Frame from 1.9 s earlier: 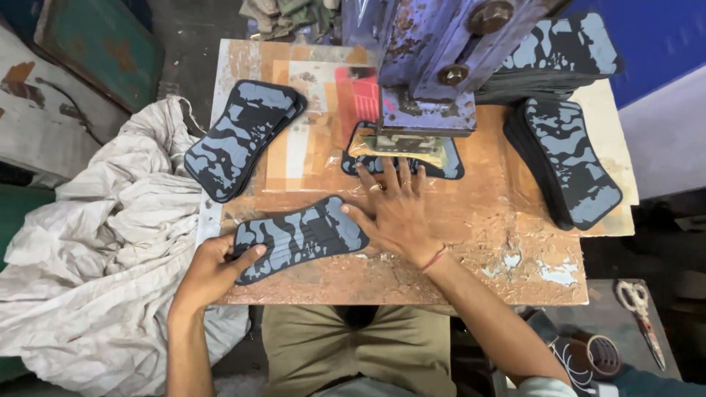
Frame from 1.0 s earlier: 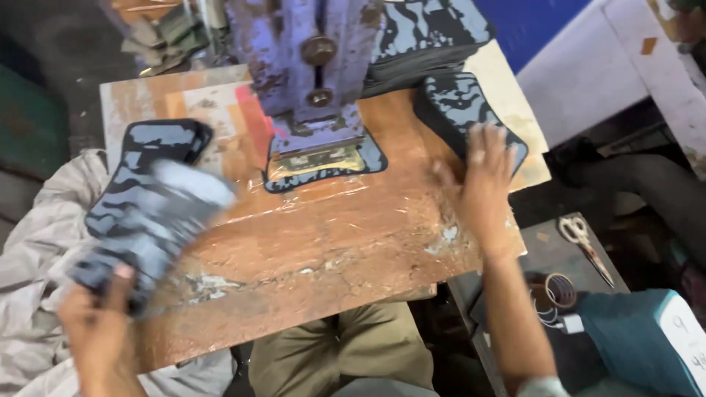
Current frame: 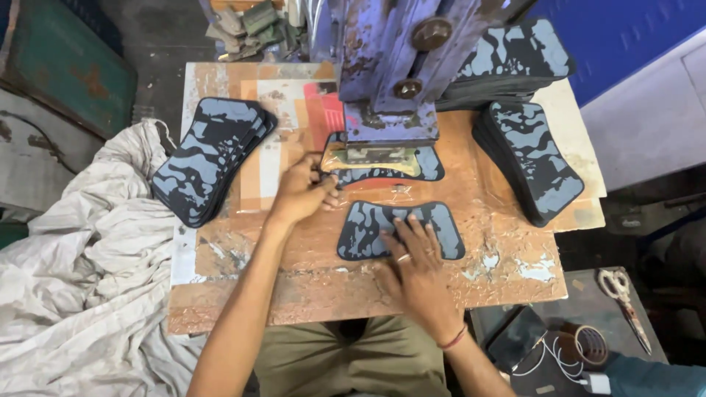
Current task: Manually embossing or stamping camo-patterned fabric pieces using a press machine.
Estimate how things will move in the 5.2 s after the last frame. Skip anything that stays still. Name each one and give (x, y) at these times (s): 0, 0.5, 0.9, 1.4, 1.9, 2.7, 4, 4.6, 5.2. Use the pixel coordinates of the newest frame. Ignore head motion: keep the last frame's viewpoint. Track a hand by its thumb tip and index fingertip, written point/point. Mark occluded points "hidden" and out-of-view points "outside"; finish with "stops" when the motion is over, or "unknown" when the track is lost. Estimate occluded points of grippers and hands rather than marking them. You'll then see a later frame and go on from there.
camo fabric piece: (384, 164) (278, 252) (276, 252) (274, 253) (206, 156) (207, 163) stops
camo fabric piece: (399, 232) (388, 168) (377, 171) (379, 172) (379, 172) (379, 158) (278, 242) stops
camo fabric piece: (534, 158) (534, 158) (534, 158) (534, 158) (539, 155) (477, 190) (428, 246) (396, 256) (394, 255)
left hand: (336, 176)/(329, 160) (240, 269)/(238, 271) (238, 266)/(239, 265) (236, 270)/(235, 270) (189, 185)/(171, 166) (336, 170)/(328, 150) (224, 273)/(227, 266) (220, 268)/(222, 262) (221, 269)/(223, 260)
right hand: (378, 262)/(386, 235) (343, 227)/(353, 178) (337, 233)/(346, 188) (371, 284)/(376, 246) (522, 188)/(542, 168) (478, 222)/(492, 182) (443, 279)/(444, 267) (391, 274)/(398, 262) (390, 273)/(397, 261)

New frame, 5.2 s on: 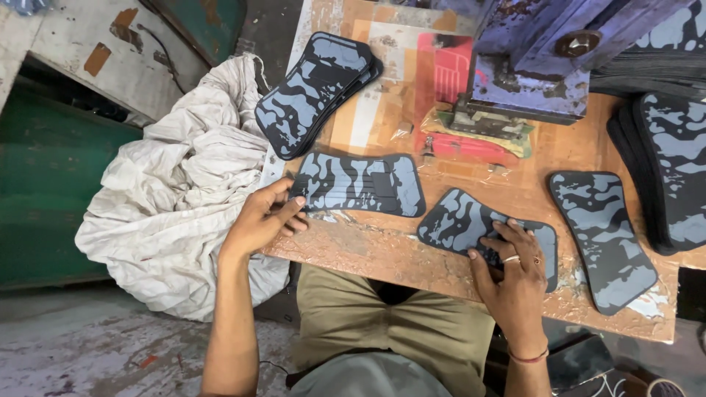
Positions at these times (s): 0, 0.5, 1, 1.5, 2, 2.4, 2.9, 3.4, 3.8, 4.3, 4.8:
camo fabric piece: (359, 184) (357, 183) (351, 171) (318, 65) (325, 79) stops
camo fabric piece: (488, 236) (490, 235) (501, 237) (503, 235) (497, 138) (496, 134) (492, 130) (495, 134) stops
left hand: (301, 201)/(303, 192) (300, 200)/(304, 192) (291, 189)/(297, 180) (283, 112)/(272, 95) (398, 146)/(412, 107) (411, 140)/(428, 121) (409, 137)/(426, 113) (413, 143)/(426, 116) stops
right hand: (473, 253)/(486, 243) (474, 253)/(487, 241) (472, 259)/(489, 236) (464, 258)/(488, 231) (429, 190)/(453, 138) (421, 185)/(447, 138) (423, 184)/(446, 139) (427, 183)/(449, 142) stops

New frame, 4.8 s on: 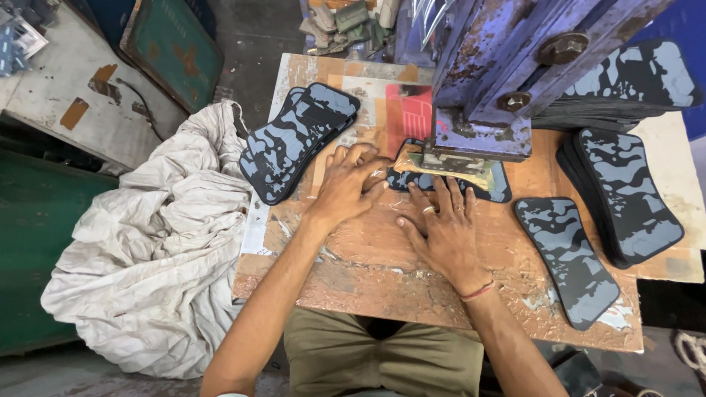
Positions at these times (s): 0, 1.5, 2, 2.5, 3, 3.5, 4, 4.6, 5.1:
left hand: (386, 187)/(390, 166) (364, 177)/(374, 140) (360, 159)/(361, 135) (358, 152)/(360, 142) (358, 164)/(361, 157) (360, 148)/(361, 145) (352, 212)/(350, 206) (356, 240)/(356, 216) (380, 172)/(379, 161)

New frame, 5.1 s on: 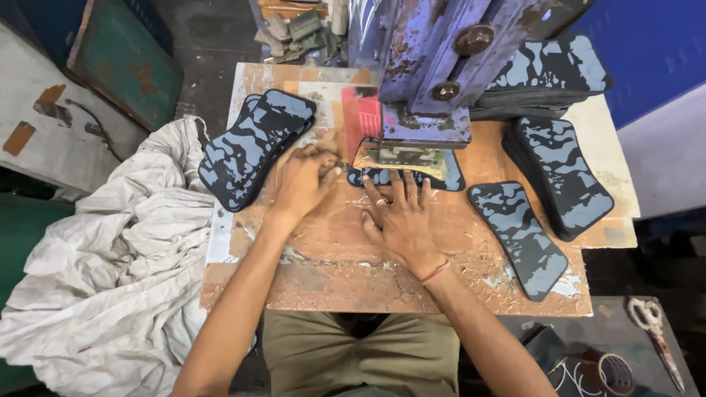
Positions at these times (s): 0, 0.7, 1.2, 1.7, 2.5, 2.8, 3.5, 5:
camo fabric piece: (406, 173) (409, 174) (128, 207) (157, 210) (393, 182) stops
left hand: (338, 169)/(335, 159) (339, 173)/(331, 168) (158, 254)/(150, 244) unknown
right hand: (364, 212)/(366, 177) (365, 216)/(367, 178) (140, 305)/(134, 284) (168, 295)/(159, 270) (354, 226)/(354, 189) (355, 224)/(355, 185) (351, 224)/(349, 181) (348, 221)/(348, 180)

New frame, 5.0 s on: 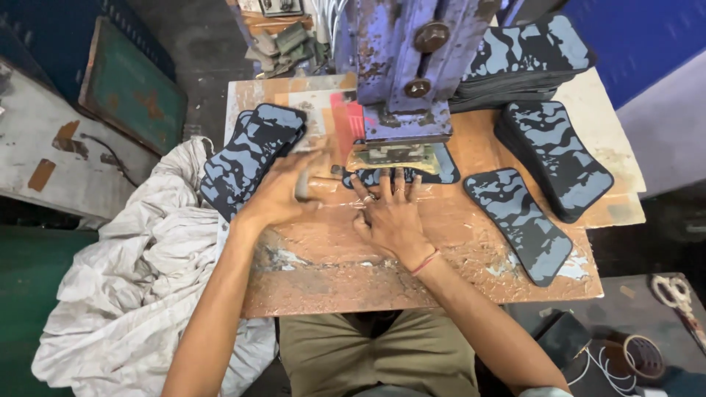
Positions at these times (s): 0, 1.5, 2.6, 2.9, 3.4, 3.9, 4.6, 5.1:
camo fabric piece: (400, 172) (400, 169) (404, 173) (404, 173) (404, 173) (407, 170) (324, 228) (320, 233)
camo fabric piece: (518, 224) (518, 224) (518, 224) (518, 226) (439, 232) (496, 240) (463, 239) (463, 243)
left hand: (323, 200)/(324, 149) (334, 185)/(341, 163) (322, 255)/(313, 234) (315, 254)/(307, 238) (319, 254)/(311, 240) (353, 183)/(340, 161) (281, 250)/(280, 246) (280, 252)/(283, 239)
right hand: (358, 215)/(355, 175) (357, 217)/(354, 176) (403, 284)/(402, 253) (480, 238)/(497, 221) (420, 258)/(419, 233) (504, 241)/(505, 238) (446, 261)/(451, 247) (440, 265)/(450, 253)

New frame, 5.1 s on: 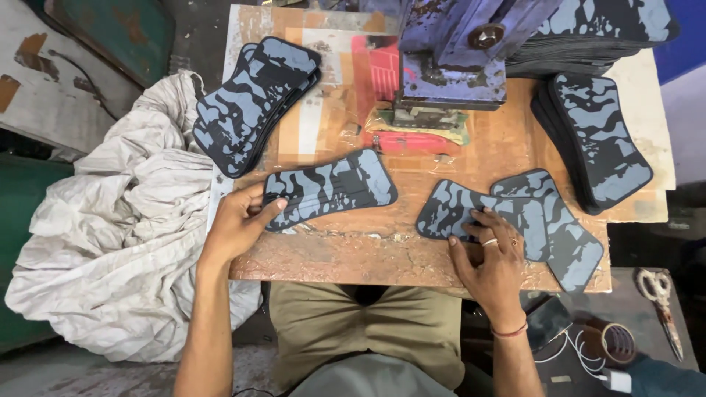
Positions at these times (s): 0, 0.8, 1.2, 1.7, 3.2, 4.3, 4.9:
camo fabric piece: (329, 190) (246, 75) (262, 87) stops
camo fabric piece: (482, 221) (417, 129) (424, 131) (430, 138) (432, 130) (305, 201) (259, 159)
camo fabric piece: (554, 227) (554, 227) (554, 227) (554, 227) (458, 200) (422, 133) (422, 133)
left hand: (282, 204)/(286, 191) (217, 108)/(198, 79) (282, 128)/(240, 57) (296, 145)/(273, 101) (375, 139)/(370, 120) (269, 213)/(264, 216) (219, 187)/(210, 180)
right hand: (453, 239)/(467, 229) (357, 180)/(375, 132) (375, 192)/(387, 149) (403, 260)/(412, 223) (414, 237)/(418, 210) (393, 233)/(401, 189) (549, 183)/(604, 153)

